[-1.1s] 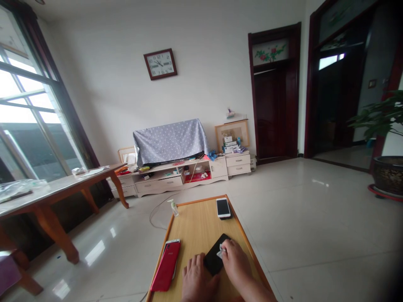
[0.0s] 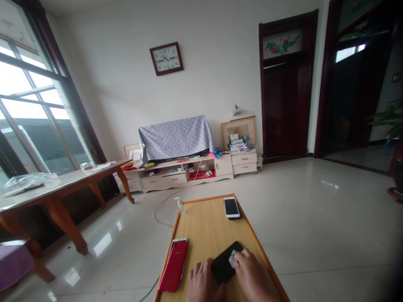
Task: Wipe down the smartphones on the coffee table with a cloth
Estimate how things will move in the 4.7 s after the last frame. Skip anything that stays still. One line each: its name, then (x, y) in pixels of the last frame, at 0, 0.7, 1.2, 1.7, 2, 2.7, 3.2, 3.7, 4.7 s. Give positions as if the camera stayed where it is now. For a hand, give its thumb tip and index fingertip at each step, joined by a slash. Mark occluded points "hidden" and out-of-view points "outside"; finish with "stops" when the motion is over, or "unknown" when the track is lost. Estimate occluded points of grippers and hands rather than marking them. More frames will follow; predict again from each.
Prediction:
small white wiping cloth: (233, 258) (238, 255) (233, 257) (219, 266) (213, 266) (209, 255) (214, 251) (229, 246) (236, 250)
left hand: (220, 290)/(214, 263) (218, 289)/(213, 263) (219, 289)/(213, 264) (218, 283)/(213, 263) (213, 284)/(210, 259) (213, 279)/(203, 252) (216, 281)/(210, 257) (220, 284)/(213, 257) (223, 281)/(218, 259)
right hand: (240, 262)/(236, 266) (244, 257)/(242, 260) (239, 259)/(236, 263) (224, 272)/(222, 272) (209, 285)/(204, 277) (211, 263)/(205, 259) (217, 263)/(211, 253) (235, 254)/(228, 250) (228, 262)/(227, 255)

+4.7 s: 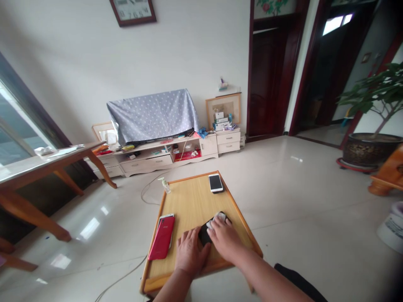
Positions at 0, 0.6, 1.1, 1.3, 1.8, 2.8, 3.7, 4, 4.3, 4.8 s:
blue-purple smartphone: (213, 228) (212, 228) (211, 228) (212, 228) (214, 228) (211, 228) (210, 228) (210, 226) (213, 223) (212, 217)
small white wiping cloth: (218, 219) (202, 226) (206, 227) (219, 219) (220, 226) (218, 218) (220, 216) (221, 212) (225, 208) (227, 212)
left hand: (206, 245)/(201, 228) (201, 244)/(195, 224) (200, 245)/(196, 224) (204, 244)/(196, 225) (207, 244)/(203, 230) (206, 244)/(202, 230) (200, 241)/(199, 231) (197, 239)/(201, 232) (199, 235)/(203, 234) (202, 219)/(204, 224)
right hand: (210, 230)/(210, 224) (199, 239)/(195, 232) (202, 240)/(201, 232) (216, 228)/(215, 221) (222, 229)/(220, 233) (222, 222)/(219, 225) (222, 215)/(225, 218) (221, 211)/(224, 214) (224, 206)/(227, 211) (225, 207)/(227, 208)

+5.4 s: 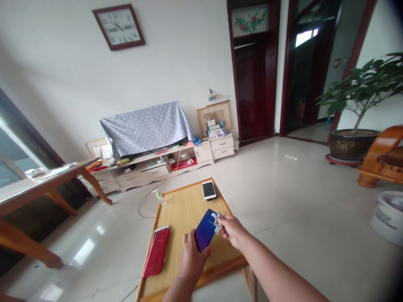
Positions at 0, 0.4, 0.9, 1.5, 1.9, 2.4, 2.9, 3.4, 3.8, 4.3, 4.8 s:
blue-purple smartphone: (206, 230) (207, 237) (204, 242) (202, 242) stops
small white wiping cloth: (218, 223) (219, 222) (208, 237) (205, 235) (207, 233) (203, 234) (207, 232) (207, 235) (201, 238) (210, 230) (197, 244)
left hand: (209, 246)/(196, 230) (205, 252)/(198, 238) (205, 259)/(197, 238) (199, 260)/(189, 242) (196, 259)/(188, 243) stops
right hand: (218, 220)/(217, 223) (221, 222)/(219, 221) (213, 232)/(209, 230) (213, 227)/(212, 224) (212, 231)/(208, 232) (207, 235)/(203, 227) (205, 241)/(204, 231) (213, 236)/(209, 230) (203, 233)/(205, 238) (214, 227)/(214, 220) (200, 252)/(195, 244)

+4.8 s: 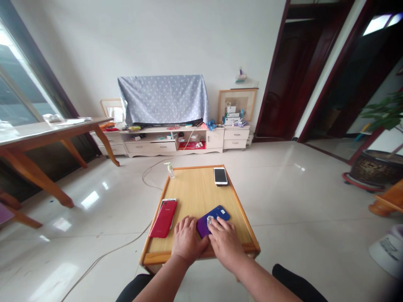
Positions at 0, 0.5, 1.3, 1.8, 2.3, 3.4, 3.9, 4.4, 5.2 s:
small white wiping cloth: (211, 221) (202, 223) (214, 204) (219, 206) (215, 209) (224, 215) (218, 217) (215, 212) (212, 217)
left hand: (206, 235)/(199, 220) (205, 234)/(199, 221) (203, 234)/(194, 211) (203, 235)/(196, 213) (204, 235)/(197, 215) (206, 238)/(204, 222) stops
right hand: (213, 230)/(208, 221) (208, 225)/(204, 228) (215, 205)/(215, 207) (219, 208)/(219, 211) (215, 213)/(214, 217) (227, 219)/(225, 220) (220, 218)/(218, 224) (209, 220)/(211, 216) (215, 215)/(213, 209)

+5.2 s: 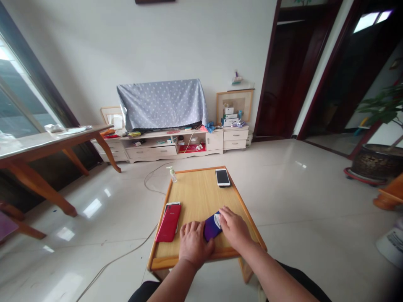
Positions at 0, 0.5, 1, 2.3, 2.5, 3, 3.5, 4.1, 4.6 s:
small white wiping cloth: (218, 219) (222, 212) (206, 219) (219, 217) (211, 224) (204, 232) (216, 214) (222, 208) (221, 215)
left hand: (211, 239)/(207, 224) (210, 238)/(203, 217) (209, 236)/(200, 214) (211, 240)/(205, 223) (210, 241)/(204, 224) (211, 242)/(202, 223) (211, 240)/(202, 219) (211, 239)/(202, 219) (212, 238)/(208, 224)
right hand: (221, 217)/(218, 211) (215, 221)/(217, 211) (205, 225)/(202, 218) (215, 232)/(216, 219) (212, 238)/(210, 225) (202, 246)/(198, 238) (214, 219)/(214, 213) (218, 214)/(219, 208) (218, 225)/(217, 216)

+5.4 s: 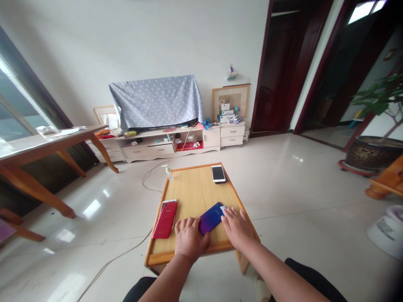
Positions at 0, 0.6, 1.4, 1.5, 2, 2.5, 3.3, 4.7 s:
blue-purple smartphone: (212, 218) (213, 218) (211, 218) (213, 218) (211, 217) (212, 218) (212, 217) (220, 213)
small white wiping cloth: (224, 210) (218, 214) (221, 205) (209, 214) (200, 216) (207, 211) (209, 219) (221, 211)
left hand: (207, 233)/(203, 220) (208, 233)/(203, 220) (207, 232)/(203, 220) (205, 232)/(203, 220) (204, 231)/(203, 221) (205, 231)/(202, 220) (207, 231)/(202, 219) (228, 229)/(228, 215)
right hand: (221, 220)/(221, 211) (216, 225)/(215, 215) (215, 214)/(215, 207) (209, 221)/(207, 213) (203, 219)/(201, 212) (208, 217)/(206, 209) (214, 227)/(210, 215) (235, 221)/(226, 210)

